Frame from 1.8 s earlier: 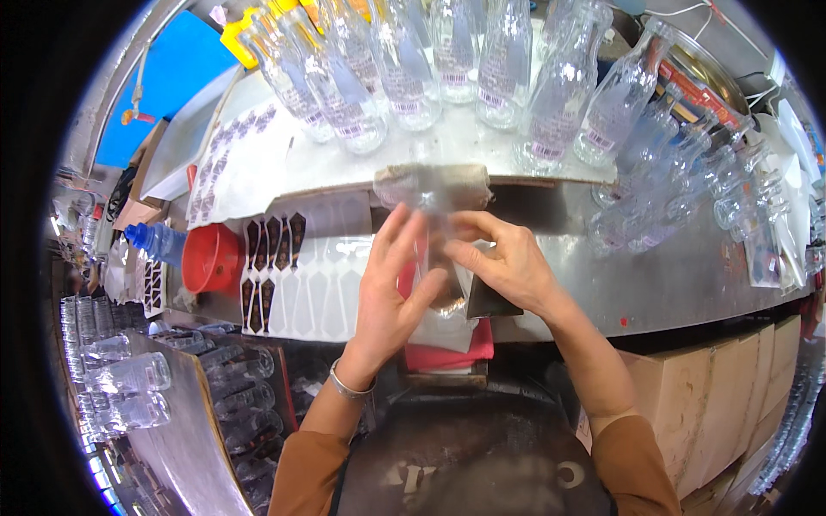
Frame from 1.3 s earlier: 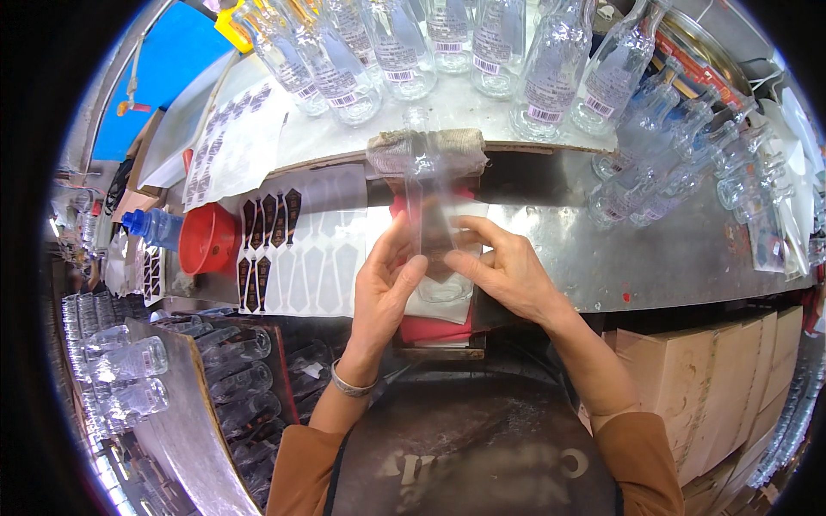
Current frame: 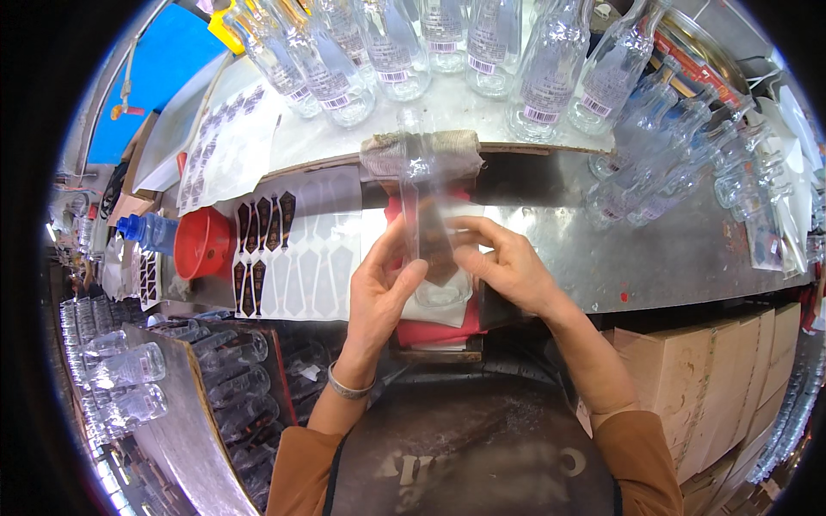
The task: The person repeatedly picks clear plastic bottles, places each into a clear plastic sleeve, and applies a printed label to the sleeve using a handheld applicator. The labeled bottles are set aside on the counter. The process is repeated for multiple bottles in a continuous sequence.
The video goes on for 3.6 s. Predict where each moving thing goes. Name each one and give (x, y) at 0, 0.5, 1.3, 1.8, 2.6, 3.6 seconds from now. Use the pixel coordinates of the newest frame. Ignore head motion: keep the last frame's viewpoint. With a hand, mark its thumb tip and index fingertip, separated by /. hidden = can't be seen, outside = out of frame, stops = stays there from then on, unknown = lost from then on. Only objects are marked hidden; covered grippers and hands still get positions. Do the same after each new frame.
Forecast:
black squeegee card: hidden (485, 242) (489, 208) (450, 144) (514, 187) hidden
left hand: (422, 263)/(404, 213) (416, 236)/(400, 181) (427, 235)/(412, 181) (435, 237)/(384, 171) (421, 163)/(420, 184) (343, 229)/(369, 219)
right hand: (454, 252)/(453, 224) (438, 172)/(449, 207) (493, 192)/(493, 153) (444, 142)/(429, 116) (522, 178)/(524, 151) (447, 323)/(424, 318)

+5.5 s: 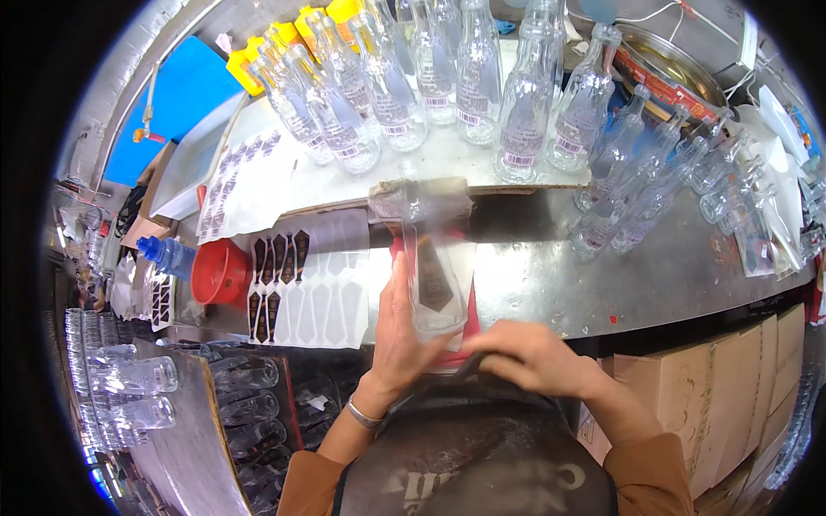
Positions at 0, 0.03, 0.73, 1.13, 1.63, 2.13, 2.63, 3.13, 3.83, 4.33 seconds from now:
black squeegee card: (480, 365) (487, 350) (528, 333) (530, 334) (520, 331) (511, 327) (501, 324) (487, 323) (488, 262) (448, 210)
clear barcode label: hidden hidden (281, 176) (283, 177) (276, 208) (430, 280) stops
left hand: (454, 329)/(395, 258) (455, 331)/(390, 257) (307, 194)/(270, 167) (301, 196)/(279, 182) (276, 224)/(275, 215) (437, 334)/(440, 294) (418, 288)/(415, 242) (424, 283)/(420, 240) (425, 284)/(423, 241) (430, 299)/(395, 234)
right hand: (482, 350)/(466, 340) (488, 336)/(473, 327) (509, 291)/(506, 273) (512, 292)/(512, 273) (464, 328)/(467, 272) (455, 329)/(461, 272) (470, 272)/(464, 250) (441, 274)/(447, 251) (498, 239)/(489, 237) (447, 226)/(434, 197)

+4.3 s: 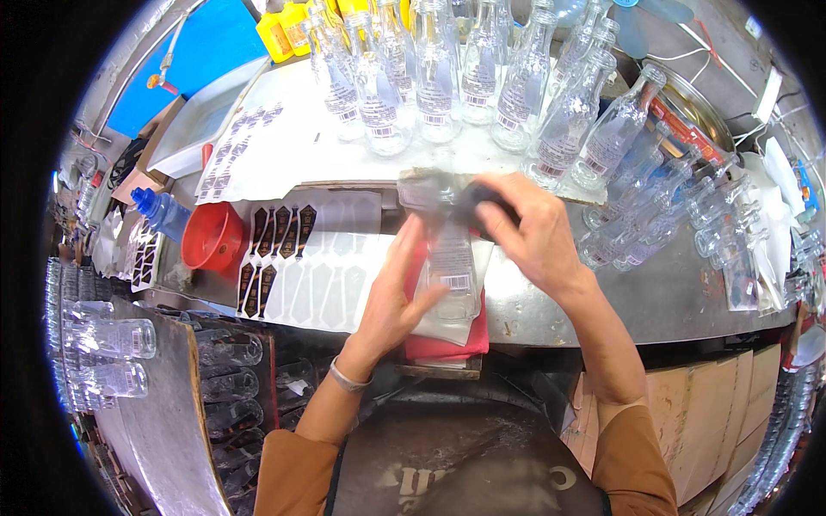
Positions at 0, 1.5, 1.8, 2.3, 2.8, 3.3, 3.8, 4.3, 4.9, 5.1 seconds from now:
clear bottle: (449, 258) (448, 259) (449, 242) (491, 303) (683, 275) (671, 238) stops
clear bottle: hidden hidden hidden (740, 247) (740, 247) (740, 247) (741, 260) (531, 307) (420, 239) (422, 243)
black squeegee card: (483, 206) hidden hidden hidden (694, 299) (697, 282) (731, 280) hidden hidden hidden
clear barcode label: (452, 268) (449, 275) (463, 293) (496, 334) (682, 293) hidden hidden hidden hidden hidden
left hand: (444, 292)/(420, 222) (437, 328)/(415, 261) (409, 256)/(403, 220) (485, 320)/(475, 246) (535, 329)/(538, 255) (552, 314)/(558, 254) (540, 314)/(532, 260) (520, 336)/(519, 249) (398, 244)/(391, 212) (413, 286)/(398, 239)
right hand: (479, 221)/(471, 192) (454, 238)/(460, 234) (453, 304)/(446, 294) (533, 285)/(540, 256) (703, 254)/(714, 247) (708, 223)/(721, 210) (750, 259)/(758, 258) (648, 253)/(629, 213) (420, 312)/(448, 255) (424, 303)/(448, 256)

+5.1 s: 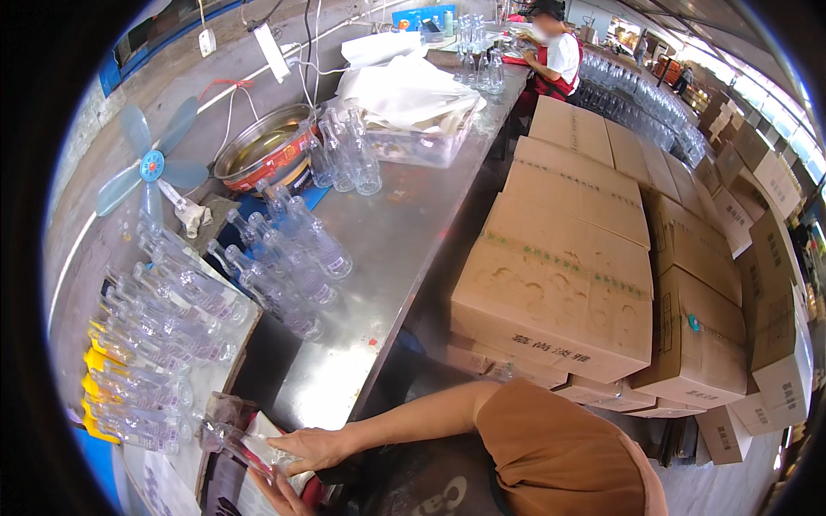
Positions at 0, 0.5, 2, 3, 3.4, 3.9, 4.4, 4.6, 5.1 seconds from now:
black squeegee card: hidden hidden hidden (369, 422) (364, 421) (369, 422) (334, 428) (321, 430) (288, 434)
dark tie-shaped label: (224, 509) (224, 509) (224, 509) outside outside outside (236, 452) (246, 456) (257, 456)
left hand: (276, 475)/(246, 465) (296, 474)/(253, 466) (306, 475)/(255, 470) outside outside outside (263, 463)/(254, 454) (288, 470)/(278, 463) (276, 456)/(239, 441)
right hand: (290, 475)/(269, 440) (295, 473)/(275, 442) (318, 445)/(291, 428) (320, 410)/(309, 403) (330, 414)/(318, 408) (333, 415)/(323, 408) (318, 421)/(308, 414) (311, 423)/(303, 416) (240, 431)/(247, 419)

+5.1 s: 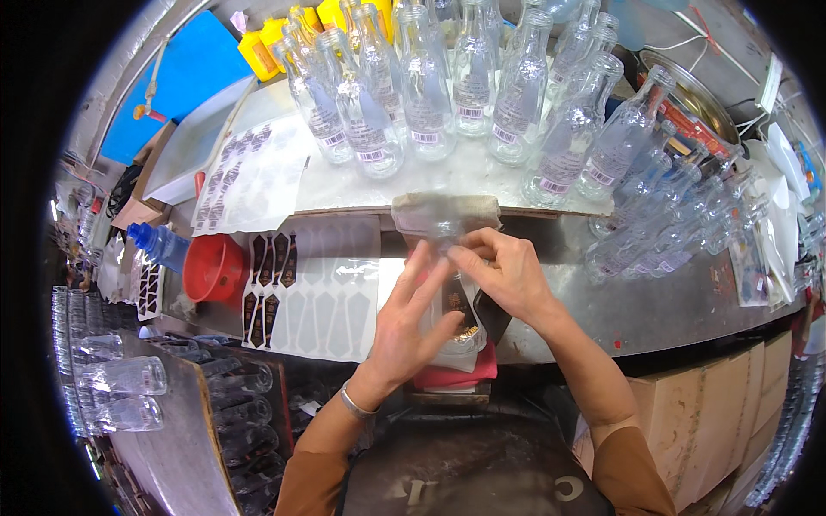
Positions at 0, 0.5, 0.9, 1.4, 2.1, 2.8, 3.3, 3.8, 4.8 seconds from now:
black squeegee card: (492, 313) (491, 306) (486, 306) (514, 370) (499, 366) (472, 281) (485, 289) (497, 296) (513, 277)
dark tie-shaped label: (458, 307) (458, 304) (461, 302) (463, 305) (460, 306) (457, 308) (458, 289) (458, 303) (457, 304)
left hand: (456, 314)/(447, 260) (452, 297)/(441, 243) (449, 292)/(441, 239) (448, 331)/(419, 272) (443, 312)/(431, 270) (445, 317)/(423, 270) (411, 279)/(417, 256) (429, 227)/(444, 241) (438, 220)/(449, 233)
right hand: (456, 251)/(465, 243) (460, 241)/(464, 244) (455, 240)/(457, 246) (478, 328)/(482, 288) (462, 313)/(470, 282) (484, 262)/(475, 240) (468, 334)/(447, 321) (466, 231)/(465, 255) (505, 224)/(489, 237)

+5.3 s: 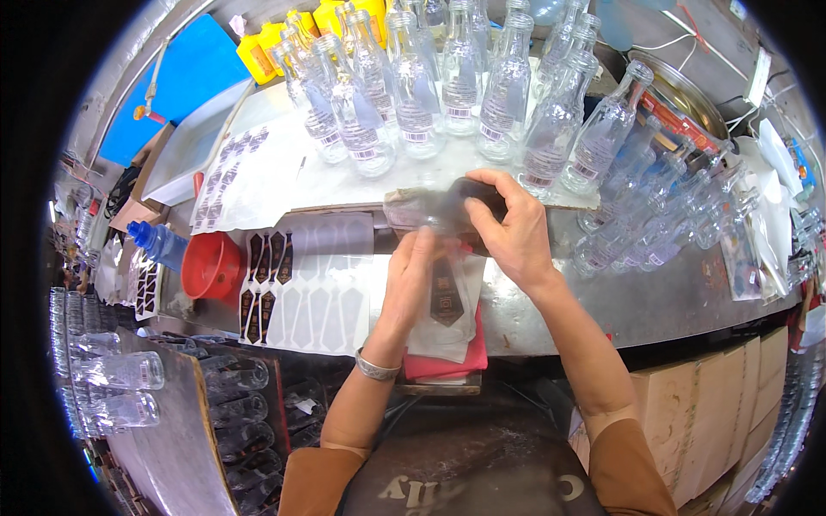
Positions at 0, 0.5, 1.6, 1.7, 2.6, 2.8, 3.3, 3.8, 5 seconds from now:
black squeegee card: (475, 203) hidden (466, 271) (459, 257) (493, 359) (496, 355) (486, 354) (487, 355) hidden
left hand: (423, 226)/(448, 234) (385, 236)/(417, 232) (399, 290)/(398, 261) (398, 293)/(397, 265) (432, 304)/(415, 263) (412, 265)/(405, 236) (423, 241)/(429, 235) (425, 228)/(439, 236) (385, 240)/(407, 232)
right hand: (472, 203)/(471, 179) (444, 259)/(427, 246) (473, 287)/(460, 263) (466, 267)/(449, 244) (456, 303)/(465, 288) (458, 303)/(464, 286) (451, 308)/(463, 293) (451, 309)/(464, 293) (442, 247)/(433, 233)

